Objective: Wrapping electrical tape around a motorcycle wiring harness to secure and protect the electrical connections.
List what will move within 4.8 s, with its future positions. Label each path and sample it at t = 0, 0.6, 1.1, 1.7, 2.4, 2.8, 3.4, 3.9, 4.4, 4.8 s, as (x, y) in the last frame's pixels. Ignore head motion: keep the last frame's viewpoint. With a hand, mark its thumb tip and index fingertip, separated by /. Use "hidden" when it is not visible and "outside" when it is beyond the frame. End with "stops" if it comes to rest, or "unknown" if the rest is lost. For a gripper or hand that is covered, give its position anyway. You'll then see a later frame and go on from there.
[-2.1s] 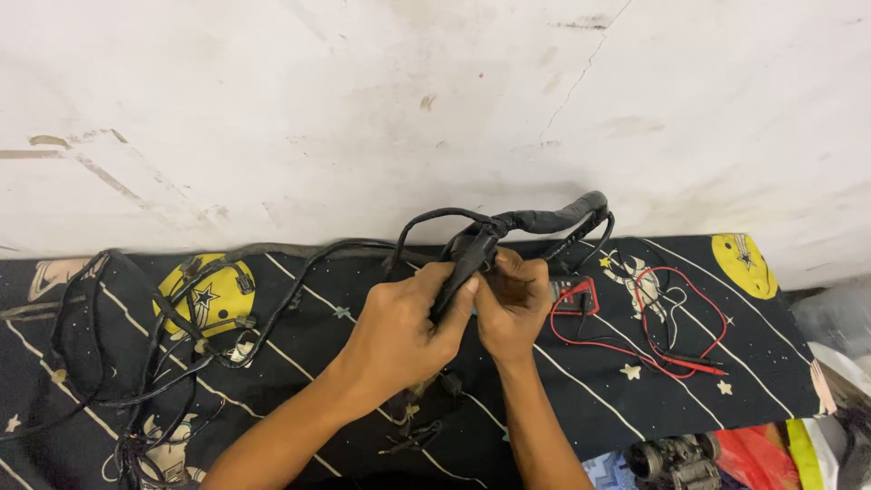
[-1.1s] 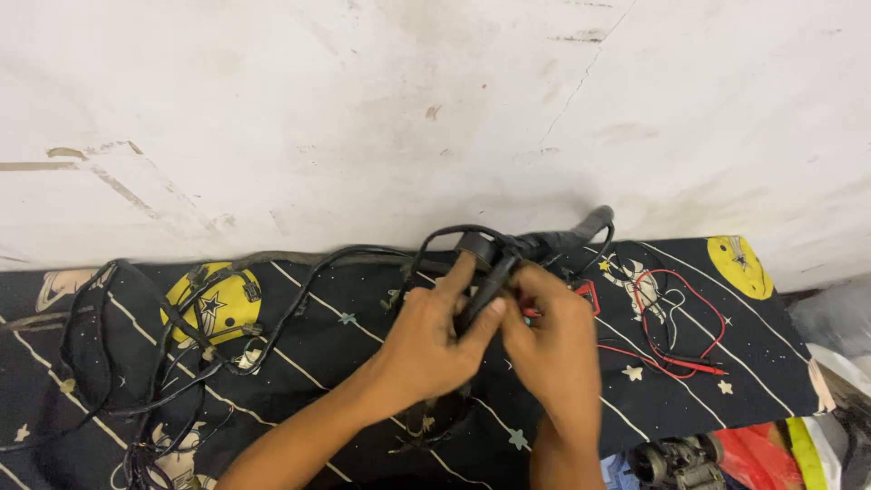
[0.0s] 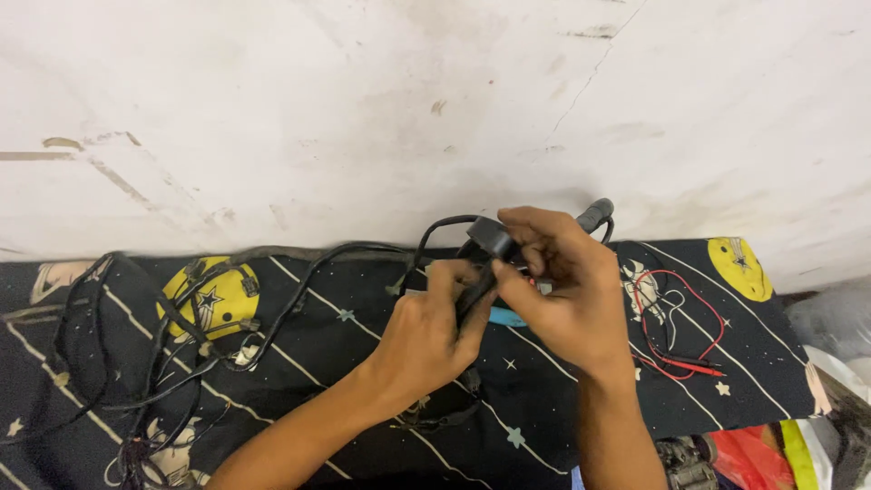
black wiring harness: (482, 283) (494, 261) (499, 255) (494, 263) (487, 263) (466, 290) (473, 252) (491, 261) (485, 257) (481, 257)
black electrical tape roll: (490, 238) (526, 295) (515, 285) (475, 271) (466, 237) (472, 240) (499, 274) (507, 297) (470, 266) (456, 271)
left hand: (489, 301)/(470, 280) (490, 281)/(493, 249) (490, 287)/(490, 268) (501, 296)/(487, 239) (501, 312)/(454, 237) (480, 300)/(440, 243) (470, 277)/(475, 237) (482, 284)/(489, 254) (467, 281)/(460, 271) (459, 268)/(454, 295)
right hand: (501, 264)/(504, 217) (527, 310)/(518, 282) (512, 300)/(510, 271) (493, 291)/(491, 279) (506, 279)/(493, 269) (473, 261)/(464, 197) (509, 282)/(493, 250) (514, 300)/(502, 274) (490, 280)/(492, 262) (486, 274)/(483, 262)

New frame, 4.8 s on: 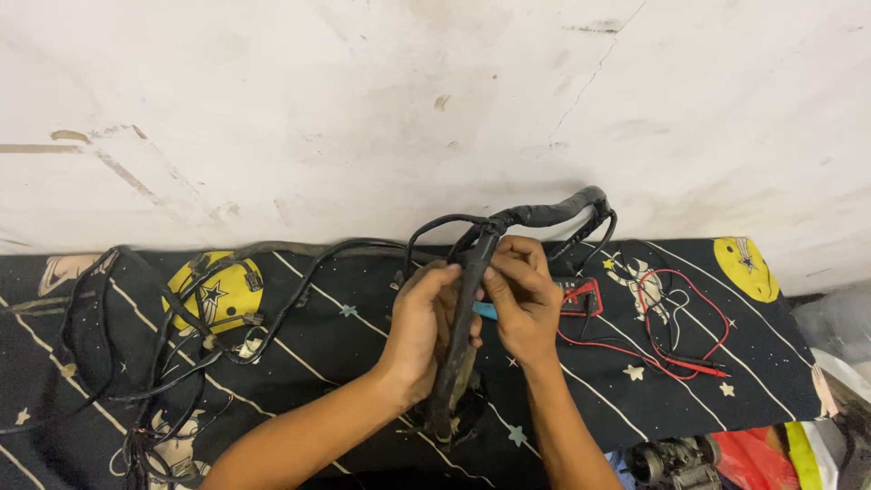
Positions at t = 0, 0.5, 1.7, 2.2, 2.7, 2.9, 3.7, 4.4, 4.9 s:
black wiring harness: (480, 253) (484, 250) (480, 284) (499, 273) (497, 267) (501, 255) (505, 261) (485, 273) (477, 288)
black electrical tape roll: (456, 267) (456, 251) (488, 256) (529, 304) (508, 292) (503, 289) (476, 273) (473, 260) (481, 251)
left hand: (458, 264)/(453, 292) (451, 259)/(458, 240) (501, 295)/(481, 247) (502, 302)/(502, 267) (498, 298)/(501, 261) (489, 287)/(506, 251) (490, 295)/(502, 244) (488, 306)/(470, 237) (494, 292)/(458, 327)
right hand: (486, 270)/(483, 258) (500, 275)/(485, 253) (492, 267)/(473, 226) (542, 318)/(521, 286) (505, 295)/(500, 277) (499, 285)/(503, 265) (504, 298)/(498, 270) (486, 286)/(486, 213) (495, 272)/(487, 226)

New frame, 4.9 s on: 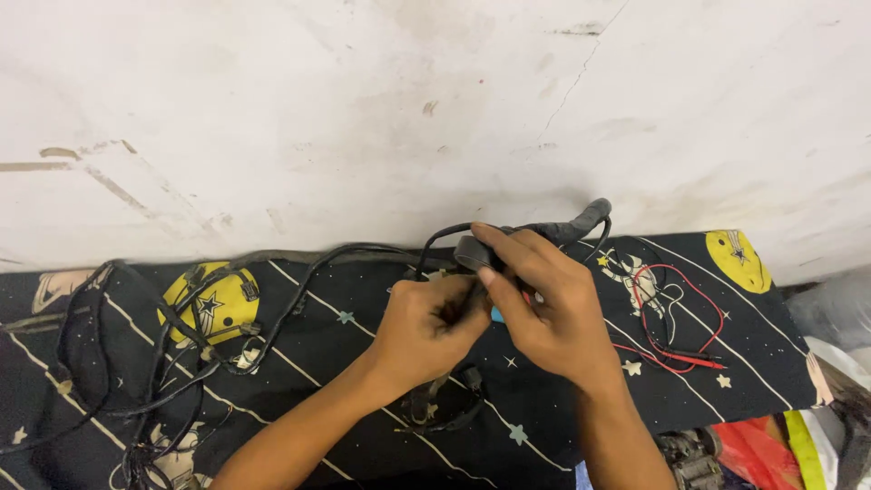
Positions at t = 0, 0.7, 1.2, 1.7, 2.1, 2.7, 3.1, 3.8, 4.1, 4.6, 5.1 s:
black wiring harness: (471, 290) (493, 268) (494, 257) (507, 268) (492, 262) (487, 278) (486, 301) (508, 254) (498, 259) (504, 258) (499, 249)
black electrical tape roll: (474, 253) (527, 305) (501, 284) (476, 273) (460, 266) (468, 260) (482, 267) (507, 291) (516, 295) (520, 301) (487, 283)
left hand: (488, 294)/(453, 329) (490, 291)/(492, 291) (482, 278)/(485, 270) (491, 277)/(497, 261) (479, 287)/(474, 234) (477, 304)/(471, 236) (499, 321)/(457, 285) (496, 292)/(498, 297) (493, 291)/(492, 274) (493, 292)/(483, 261) (465, 268)/(492, 256)
right hand: (487, 274)/(479, 229) (531, 319)/(511, 292) (503, 296)/(498, 275) (500, 297)/(497, 280) (488, 307)/(480, 281) (491, 297)/(472, 232) (483, 300)/(488, 209) (508, 294)/(495, 261) (527, 308)/(507, 277) (520, 311)/(514, 294) (494, 284)/(490, 268)

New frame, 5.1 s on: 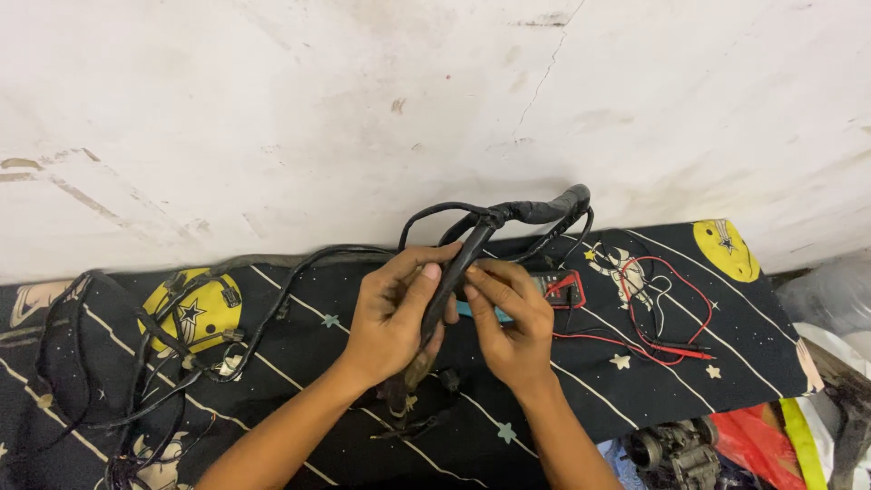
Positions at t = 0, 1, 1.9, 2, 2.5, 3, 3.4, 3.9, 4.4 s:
black wiring harness: (471, 248) (470, 249) (464, 271) (464, 276) (497, 246) (491, 260) (487, 249) (493, 252) (497, 249)
black electrical tape roll: (460, 283) (428, 257) (437, 249) (438, 250) (460, 262) (489, 299) (484, 291) (482, 291) (461, 278)
left hand: (435, 269)/(463, 255) (444, 269)/(436, 251) (459, 294)/(427, 220) (456, 298)/(422, 216) (466, 292)/(473, 283) (468, 311)/(481, 272) (459, 290)/(462, 270) (463, 298)/(469, 276) (473, 301)/(474, 271)
right hand: (468, 283)/(463, 267) (475, 300)/(466, 269) (441, 281)/(451, 220) (422, 277)/(438, 201) (462, 284)/(459, 240) (500, 330)/(491, 284) (493, 322)/(491, 282) (497, 313)/(485, 280) (489, 293)/(480, 268)

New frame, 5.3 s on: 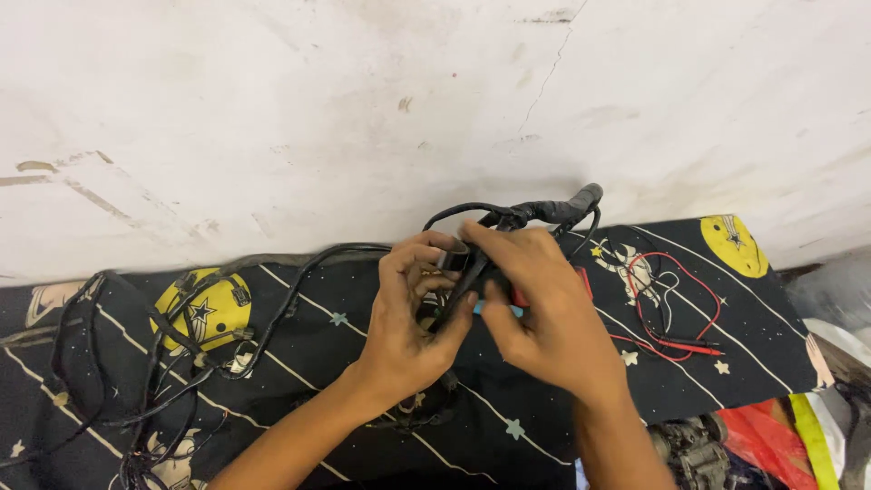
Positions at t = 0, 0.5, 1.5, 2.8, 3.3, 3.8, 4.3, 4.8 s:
black wiring harness: (478, 267) (479, 259) (520, 265) (524, 277) (486, 299) (496, 276) (520, 263) (520, 265)
black electrical tape roll: (456, 260) (450, 243) (501, 303) (471, 278) (470, 268) (462, 255) (498, 308) (515, 316)
left hand: (472, 300)/(440, 258) (470, 298)/(461, 306) (484, 315)/(471, 327) (487, 326)/(473, 347) (480, 326)/(477, 326) (479, 312)/(476, 318) (476, 318)/(475, 319) (481, 311)/(483, 302)
right hand: (490, 288)/(469, 229) (454, 258)/(440, 205) (495, 322)/(499, 277) (502, 296)/(518, 270) (504, 307)/(483, 226) (470, 276)/(455, 223) (507, 340)/(513, 289) (507, 332)/(520, 300)

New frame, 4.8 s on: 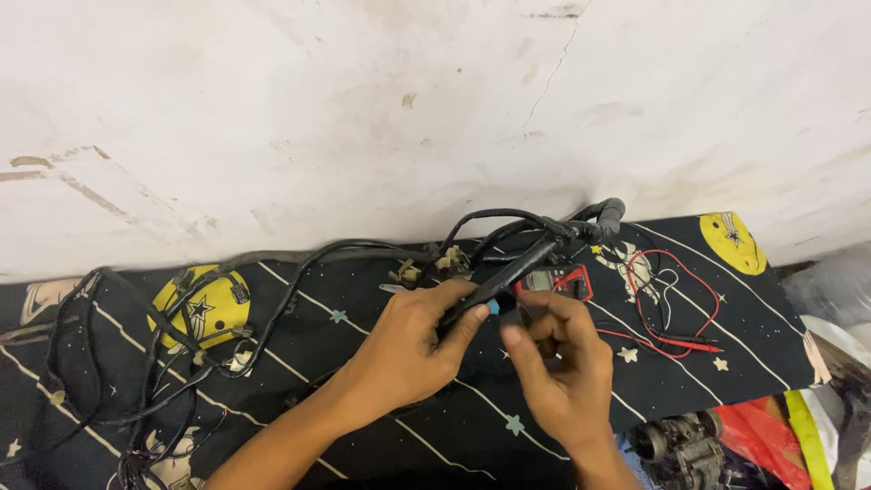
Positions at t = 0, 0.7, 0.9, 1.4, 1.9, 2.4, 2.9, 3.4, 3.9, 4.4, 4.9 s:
black wiring harness: (524, 263) (536, 266) (539, 265) (541, 265) (503, 232) (489, 255) (537, 233) (519, 235) (519, 236) (515, 233) (505, 224)
black electrical tape roll: (519, 314) (487, 276) (482, 271) (484, 266) (457, 228) (452, 234) (489, 263) (503, 291) (493, 288) (472, 266) (450, 244)
left hand: (485, 309)/(487, 300) (495, 321)/(504, 302) (499, 323)/(503, 315) (493, 317)/(507, 307) (467, 287)/(469, 247) (471, 305)/(450, 282) (469, 310)/(474, 298) (473, 291)/(477, 277) (475, 294)/(473, 277) (479, 299)/(478, 301) (475, 293)/(470, 260)
right hand: (511, 330)/(524, 298) (512, 294)/(506, 285) (508, 292)/(503, 276) (505, 287)/(494, 246) (500, 301)/(486, 269) (453, 260)/(455, 207) (464, 279)/(489, 230) (502, 314)/(510, 274) (501, 302)/(500, 278) (497, 296)/(496, 269) (505, 286)/(495, 288)

